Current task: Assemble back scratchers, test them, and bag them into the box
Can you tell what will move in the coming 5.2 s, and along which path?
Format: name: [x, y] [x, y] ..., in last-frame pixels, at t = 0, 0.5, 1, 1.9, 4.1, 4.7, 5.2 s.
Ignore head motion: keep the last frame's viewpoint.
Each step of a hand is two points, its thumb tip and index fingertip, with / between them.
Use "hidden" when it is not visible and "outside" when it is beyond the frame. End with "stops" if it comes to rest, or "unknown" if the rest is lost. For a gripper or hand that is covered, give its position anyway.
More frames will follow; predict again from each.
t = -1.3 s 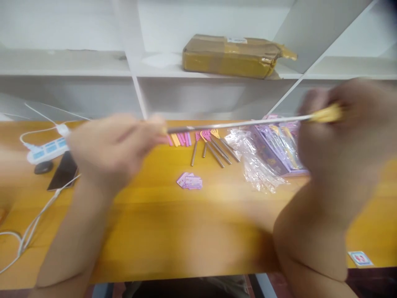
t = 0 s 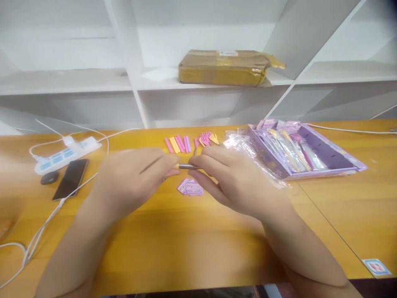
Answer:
yellow telescopic back scratcher: [189, 166] [196, 158] [200, 162] [202, 122] [200, 129] [184, 142] [188, 157]
left hand: [171, 169]/[173, 164] [171, 164]/[185, 157] [179, 165]/[190, 160] [113, 121]/[119, 123] [152, 144]/[143, 139] [165, 146]/[160, 150] [169, 165]/[170, 163]
right hand: [194, 173]/[196, 172] [210, 148]/[221, 167] [216, 145]/[230, 172] [288, 106]/[302, 130] unknown

